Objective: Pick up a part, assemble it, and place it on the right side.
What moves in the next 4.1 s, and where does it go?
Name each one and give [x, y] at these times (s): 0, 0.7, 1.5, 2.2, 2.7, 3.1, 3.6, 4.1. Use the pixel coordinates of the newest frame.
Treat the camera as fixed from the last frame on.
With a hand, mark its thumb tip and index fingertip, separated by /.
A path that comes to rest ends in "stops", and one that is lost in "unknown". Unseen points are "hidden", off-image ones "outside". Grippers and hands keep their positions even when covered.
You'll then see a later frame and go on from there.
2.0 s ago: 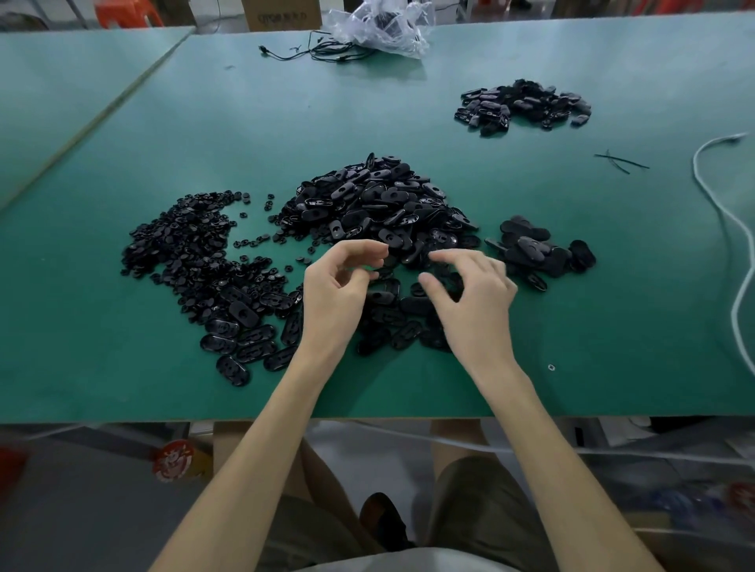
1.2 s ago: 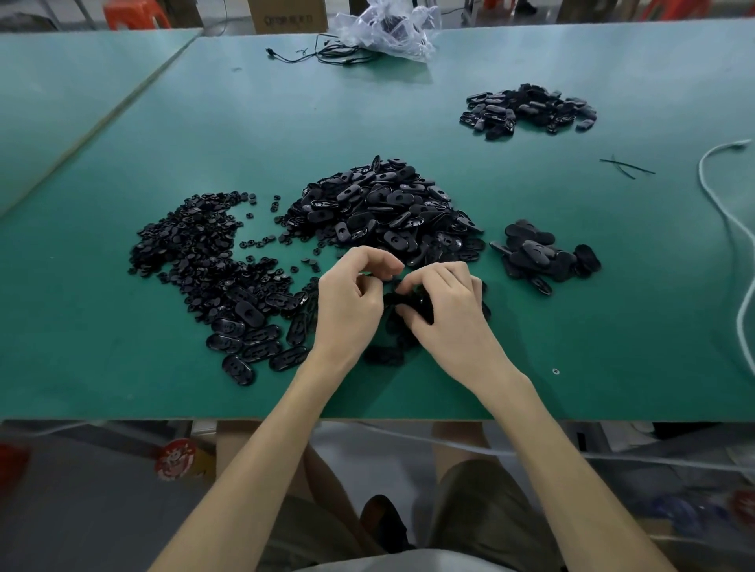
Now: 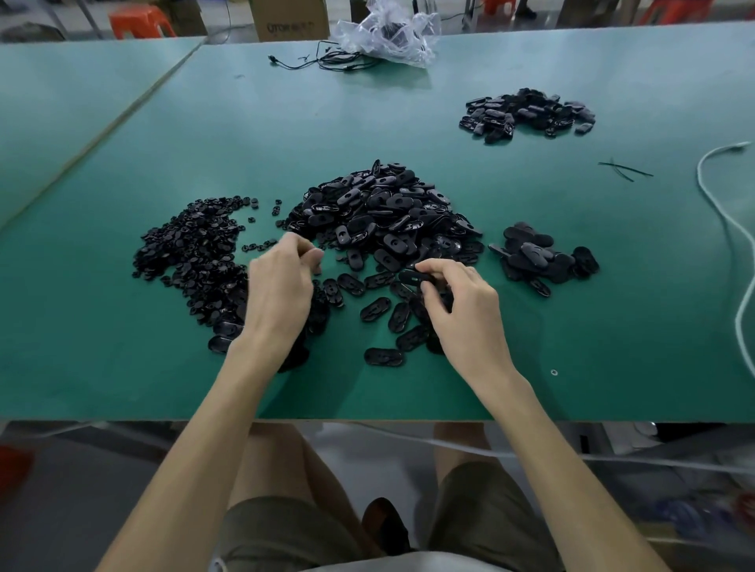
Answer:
black oval plastic shell: [421, 280] [418, 274] [417, 271] [414, 274] [413, 270] [410, 260] [408, 257] [417, 268]
small black plastic button: hidden [393, 261] [410, 267] [410, 269] [410, 266] hidden hidden hidden
left hand: [316, 250]/[317, 258] [385, 265]/[388, 262] [405, 276]/[406, 275] [403, 276]/[405, 273] [403, 274]/[403, 271] [407, 266]/[403, 264] [401, 267]/[402, 263] [413, 280]/[417, 271]

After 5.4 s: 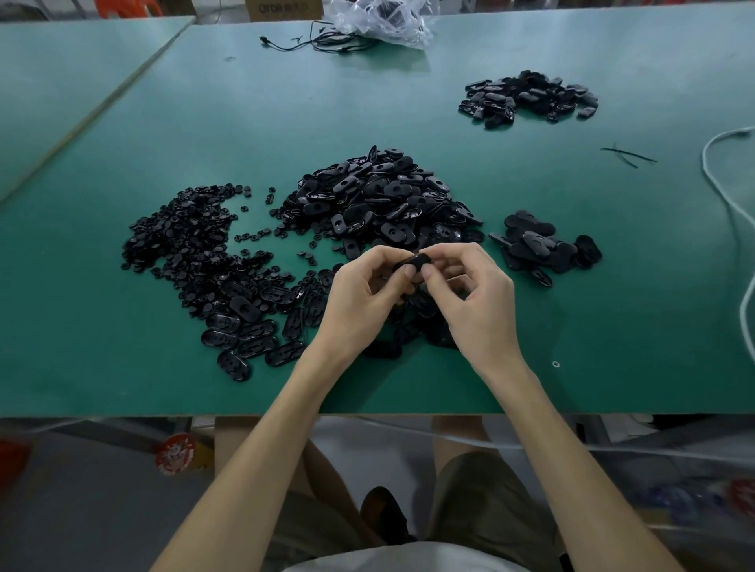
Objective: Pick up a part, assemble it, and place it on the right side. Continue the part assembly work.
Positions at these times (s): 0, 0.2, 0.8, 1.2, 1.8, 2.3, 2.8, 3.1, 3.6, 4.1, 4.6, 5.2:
black oval plastic shell: [414, 262] [413, 262] [411, 267] [508, 237] [507, 243] [506, 247] hidden hidden hidden hidden hidden hidden
black oval plastic shell: hidden hidden hidden hidden hidden [447, 286] [451, 263] [450, 260] [446, 265] [445, 266] [439, 262] [438, 259]
small black plastic button: hidden hidden hidden hidden hidden hidden hidden hidden hidden hidden [409, 245] [422, 258]
left hand: [408, 269]/[414, 265] [406, 270]/[415, 262] [404, 263]/[406, 254] [389, 260]/[396, 249] [385, 265]/[394, 253] [377, 264]/[390, 251] [318, 249]/[328, 236] [317, 274]/[312, 268] [307, 264]/[300, 264] [294, 259]/[303, 257] [400, 245]/[411, 242] [417, 263]/[417, 249]
right hand: [427, 268]/[424, 255] [426, 268]/[423, 255] [424, 271]/[408, 254] [499, 263]/[522, 226] [454, 264]/[455, 247] [421, 280]/[429, 277] [444, 257]/[456, 251] [447, 257]/[452, 240] [450, 257]/[454, 250] [458, 258]/[456, 245] [454, 258]/[455, 249] [451, 264]/[455, 257]

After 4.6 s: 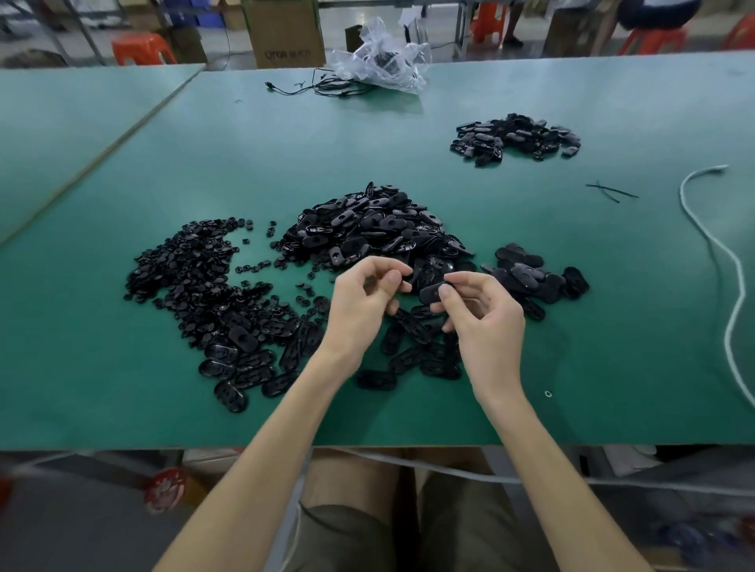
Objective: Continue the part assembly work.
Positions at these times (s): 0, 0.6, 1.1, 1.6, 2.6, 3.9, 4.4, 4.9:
small black plastic button: [403, 276] [416, 288] [415, 288] [414, 289] hidden hidden hidden hidden
left hand: [395, 276]/[405, 273] [411, 293]/[411, 280] [412, 297]/[413, 275] [413, 297]/[410, 284] [412, 301]/[407, 293] [416, 297]/[418, 272] [401, 289]/[414, 276] [417, 296]/[422, 284]
right hand: [447, 288]/[447, 280] [444, 294]/[448, 287] [449, 291]/[452, 285] [440, 296]/[445, 291] [427, 305]/[432, 300] [430, 291]/[432, 280] [437, 292]/[435, 284] [430, 296]/[430, 287]

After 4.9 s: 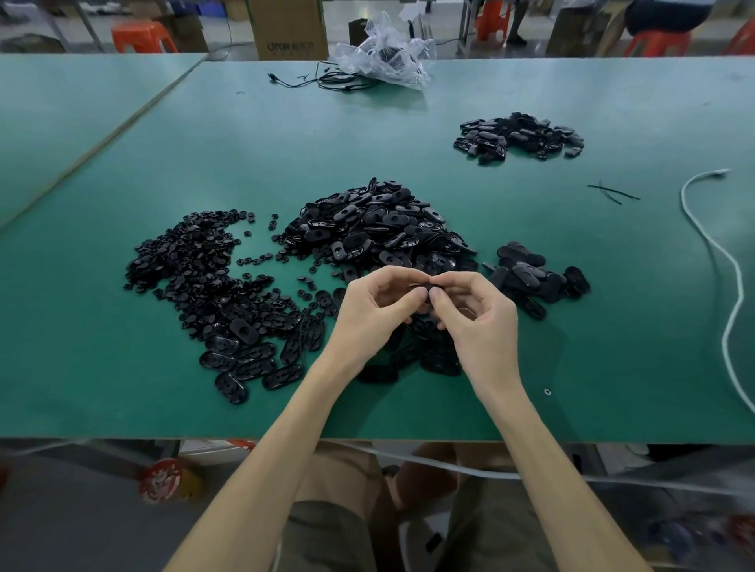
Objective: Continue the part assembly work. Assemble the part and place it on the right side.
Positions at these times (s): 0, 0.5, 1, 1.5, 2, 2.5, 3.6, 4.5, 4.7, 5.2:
black oval plastic shell: [426, 290] [423, 293] [424, 293] [424, 297] [485, 267] [499, 280] stops
left hand: [421, 292]/[426, 280] [416, 299]/[425, 286] [419, 299]/[423, 286] [419, 298]/[424, 285] [405, 286]/[414, 268] [400, 288]/[415, 273] [356, 269]/[376, 257] [306, 280]/[305, 281] [352, 281]/[352, 279] [403, 293]/[409, 283]
right hand: [434, 292]/[433, 283] [433, 294]/[427, 280] [434, 294]/[428, 282] [434, 297]/[426, 290] [482, 285]/[491, 255] [487, 291]/[535, 248] [436, 294]/[431, 283] [438, 296]/[433, 276] [444, 291]/[441, 284] [452, 287]/[450, 270]

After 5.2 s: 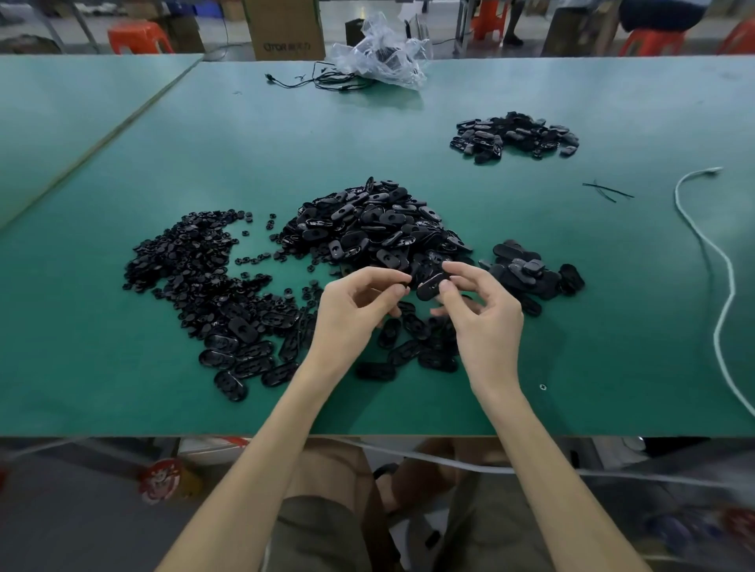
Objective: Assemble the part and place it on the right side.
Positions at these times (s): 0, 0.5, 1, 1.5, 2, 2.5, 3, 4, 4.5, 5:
black oval plastic shell: [432, 285] [431, 287] [429, 288] [418, 298] [416, 295] [414, 294] [414, 292] [414, 288] [409, 291] [411, 294]
small black plastic button: [408, 283] [392, 277] [392, 279] [413, 295] [413, 299] hidden hidden hidden hidden hidden
left hand: [399, 290]/[405, 280] [384, 281]/[388, 276] [386, 281]/[390, 277] [406, 298]/[410, 294] [411, 306]/[408, 299] [407, 305]/[404, 300] [409, 305]/[399, 297] [403, 297]/[405, 287] [401, 298]/[405, 287] [403, 299]/[404, 293]
right hand: [447, 283]/[446, 267] [442, 285]/[442, 275] [441, 287]/[441, 276] [423, 292]/[424, 282] [422, 297]/[417, 284] [419, 298]/[415, 283] [419, 299]/[415, 283] [422, 294]/[415, 277] [422, 294]/[421, 283] [420, 296]/[419, 285]

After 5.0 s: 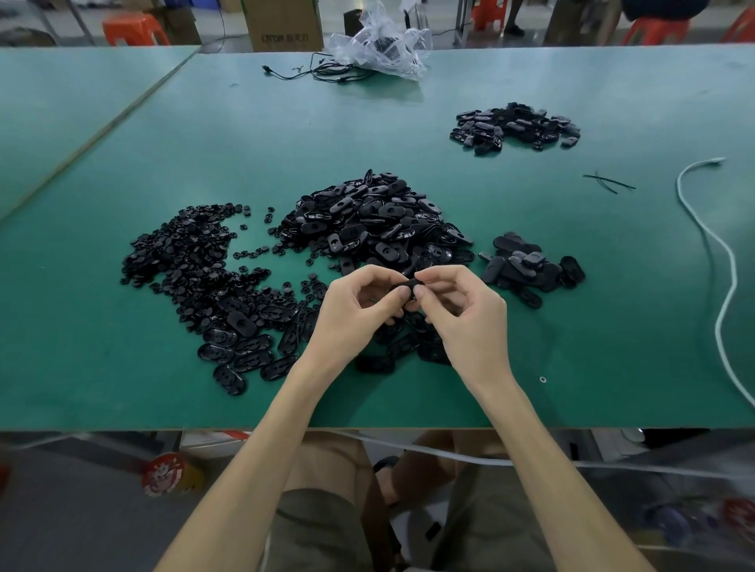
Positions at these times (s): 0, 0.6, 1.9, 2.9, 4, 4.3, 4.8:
black oval plastic shell: [410, 288] [406, 288] [403, 289] [395, 293] [406, 287] [409, 287] [405, 293]
left hand: [403, 293]/[403, 287] [404, 296]/[403, 288] [400, 296]/[404, 286] [394, 300]/[400, 291] [387, 285]/[402, 276] [390, 285]/[401, 275] [393, 288]/[404, 280]
right hand: [419, 290]/[419, 279] [418, 290]/[418, 279] [417, 296]/[416, 285] [408, 303]/[407, 295] [423, 289]/[423, 286] [424, 286]/[424, 269] [414, 294]/[414, 285]

